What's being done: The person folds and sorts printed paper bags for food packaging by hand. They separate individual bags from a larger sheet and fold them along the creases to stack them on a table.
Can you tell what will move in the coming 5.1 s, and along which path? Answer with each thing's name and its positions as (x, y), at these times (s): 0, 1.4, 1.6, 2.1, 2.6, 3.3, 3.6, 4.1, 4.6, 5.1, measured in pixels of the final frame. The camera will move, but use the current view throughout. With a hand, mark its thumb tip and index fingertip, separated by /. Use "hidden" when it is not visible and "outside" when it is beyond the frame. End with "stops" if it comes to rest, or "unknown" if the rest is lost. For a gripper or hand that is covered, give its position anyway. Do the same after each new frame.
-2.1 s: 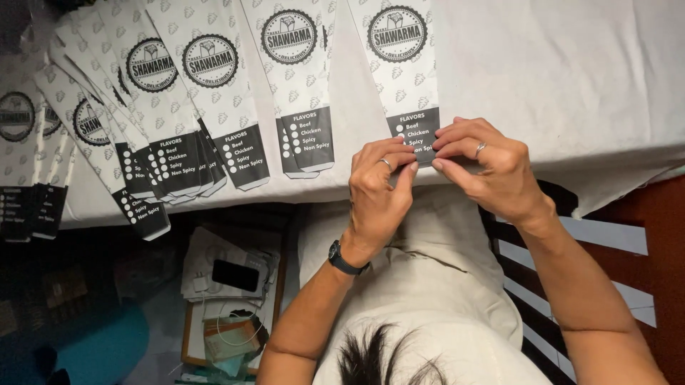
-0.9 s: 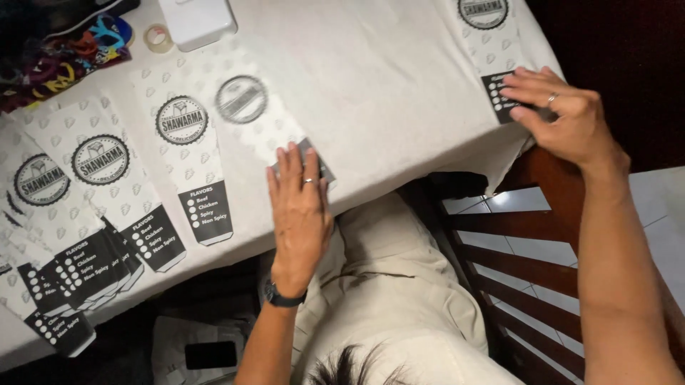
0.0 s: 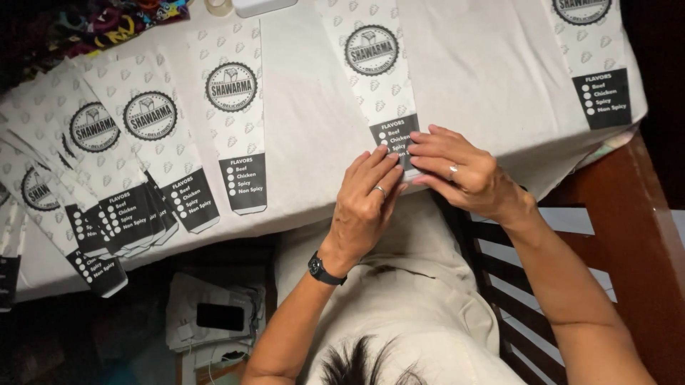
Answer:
printed shawarma paper bag: (380, 77) (501, 43) (527, 37) stops
printed shawarma paper bag: (236, 113) (236, 113) (236, 113) (236, 113) (241, 113) (350, 84) (350, 89) (349, 90) (348, 90) (423, 85)
left hand: (410, 182)/(403, 167) (511, 139)/(520, 106) (541, 132)/(551, 103) (547, 138)/(554, 108) (287, 188)/(259, 164) (374, 197)/(362, 171) (374, 193)/(367, 180) (365, 180)/(361, 178) (358, 182)/(361, 166) (426, 163)/(429, 135)
right hand: (410, 175)/(409, 162) (604, 115)/(609, 94) stops

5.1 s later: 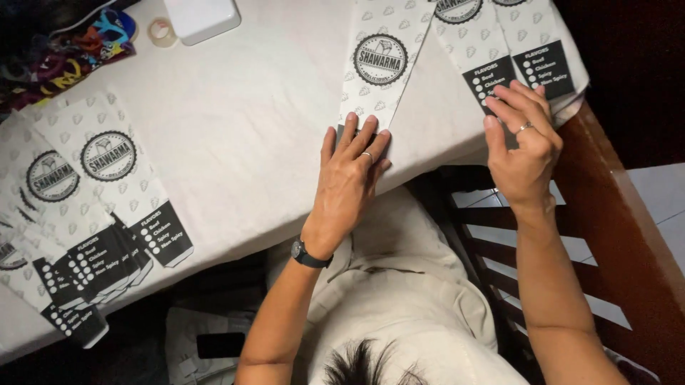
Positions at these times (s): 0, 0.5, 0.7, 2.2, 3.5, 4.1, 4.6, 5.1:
printed shawarma paper bag: (374, 86) (364, 83) (362, 79) (426, 44) stops
printed shawarma paper bag: (124, 180) (124, 180) (124, 180) (117, 181) (273, 115) (276, 116) (277, 113) (348, 89)
left hand: (387, 161)/(385, 134) (358, 192)/(355, 152) (382, 181)/(374, 144) (243, 192)/(193, 181) (325, 202)/(316, 191) (324, 190)/(314, 189) (315, 196)/(307, 169) (360, 167)/(359, 145)
right hand: (486, 113)/(485, 99) (477, 124)/(483, 105) (476, 125)/(483, 104) (460, 133)/(463, 110) (325, 202)/(320, 191) (326, 186)/(329, 182) (337, 182)/(325, 177) (459, 127)/(456, 117)

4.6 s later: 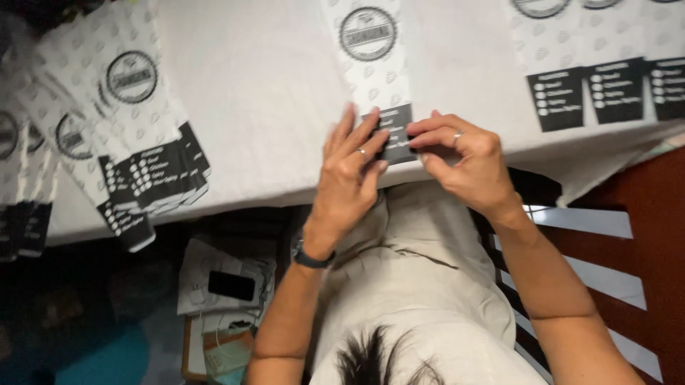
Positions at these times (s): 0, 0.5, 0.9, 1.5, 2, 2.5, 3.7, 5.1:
printed shawarma paper bag: (376, 64) (450, 57) (454, 59) (492, 33) stops
printed shawarma paper bag: (141, 107) (141, 107) (141, 107) (141, 107) (141, 107) (142, 104) (356, 68) (408, 59)
left hand: (386, 163)/(388, 132) (438, 144)/(446, 120) (427, 162)/(440, 126) (509, 138)/(504, 100) (513, 143)/(504, 101) (223, 143)/(144, 140) (366, 159)/(370, 137) (429, 166)/(423, 147)
right hand: (417, 153)/(409, 143) (567, 126)/(569, 113) (552, 129)/(558, 113) (550, 130)/(557, 109) (555, 128)/(551, 113) (532, 128)/(535, 113) (405, 158)/(395, 132) (429, 164)/(430, 149)

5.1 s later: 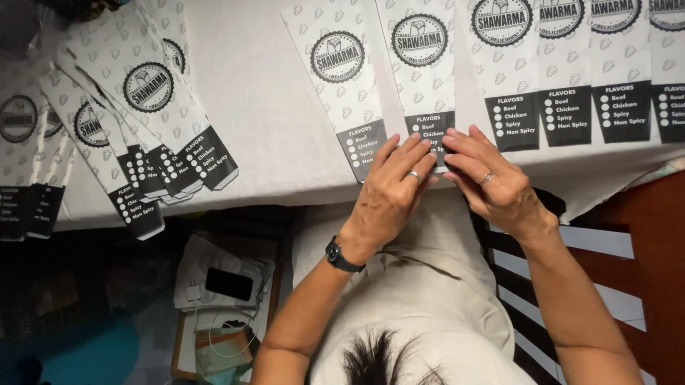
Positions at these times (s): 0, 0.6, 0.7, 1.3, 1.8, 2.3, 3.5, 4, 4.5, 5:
printed shawarma paper bag: (424, 71) (426, 71) (426, 71) (428, 72) (455, 63) stops
printed shawarma paper bag: (347, 86) (347, 86) (347, 86) (347, 86) (347, 86) (348, 85) (407, 68) (409, 68) stops
left hand: (438, 175)/(433, 155) (429, 165)/(429, 160) (427, 166)/(429, 158) (424, 167)/(434, 145) (458, 156)/(464, 136) (385, 159)/(378, 136) (424, 170)/(416, 146) (434, 171)/(423, 145) (433, 172)/(426, 146) (428, 173)/(421, 161)
right hand: (439, 172)/(441, 157) (448, 159)/(454, 158) (451, 160)/(454, 155) (515, 147)/(510, 133) (521, 147)/(520, 129) (500, 152)/(499, 134) (463, 155)/(459, 137) (462, 157)/(460, 139) (441, 167)/(438, 150) (435, 170)/(436, 159)

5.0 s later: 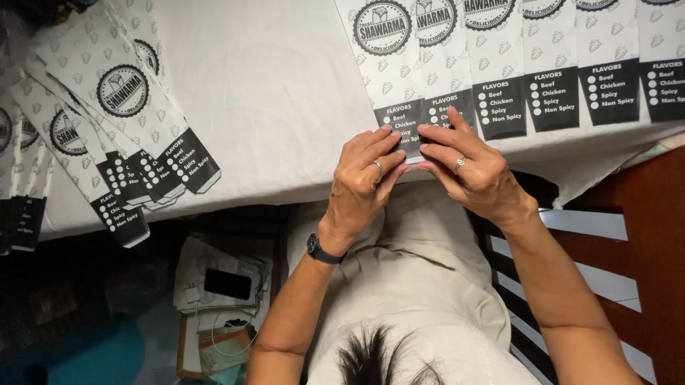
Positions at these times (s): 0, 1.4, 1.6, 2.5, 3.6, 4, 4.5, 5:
printed shawarma paper bag: (144, 113) (243, 99) (262, 95) (276, 90) (327, 75) stops
printed shawarma paper bag: hidden (213, 100) (230, 92) (222, 79) (233, 92) stops
left hand: (412, 164)/(404, 153) (361, 177)/(294, 149) (394, 176)/(335, 139) (227, 131)/(221, 129) (368, 140)/(344, 112) (375, 133)/(353, 106) (366, 170)/(361, 150) (364, 173)/(359, 162)
right hand: (418, 161)/(419, 150) (423, 151)/(414, 143) (423, 151)/(414, 144) (314, 192)/(298, 164) (391, 158)/(392, 133) (392, 159)/(393, 132) (382, 167)/(384, 147) (365, 170)/(367, 164)

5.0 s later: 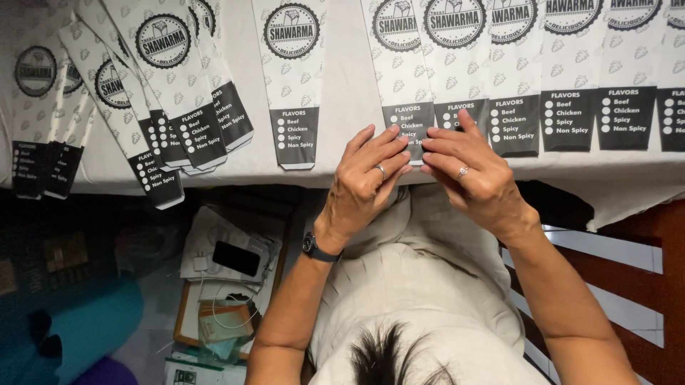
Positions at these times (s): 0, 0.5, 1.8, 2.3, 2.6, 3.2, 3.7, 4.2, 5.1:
printed shawarma paper bag: (292, 63) (292, 63) (349, 62) (350, 61) (349, 61) (345, 63) stops
left hand: (414, 167)/(411, 155) (401, 156)/(408, 150) (393, 165)/(365, 129) (402, 170)/(370, 126) (369, 172)/(358, 143) (359, 168)/(357, 155) (359, 169)/(357, 156) (358, 158)/(352, 160) (295, 138)/(285, 120)
right hand: (419, 164)/(423, 158) (421, 155)/(426, 155) (424, 159)/(409, 149) (426, 159)/(411, 149) (406, 162)/(397, 154) (365, 165)/(371, 161) (363, 168)/(370, 160) (366, 160)/(375, 160) (379, 157)/(375, 157)

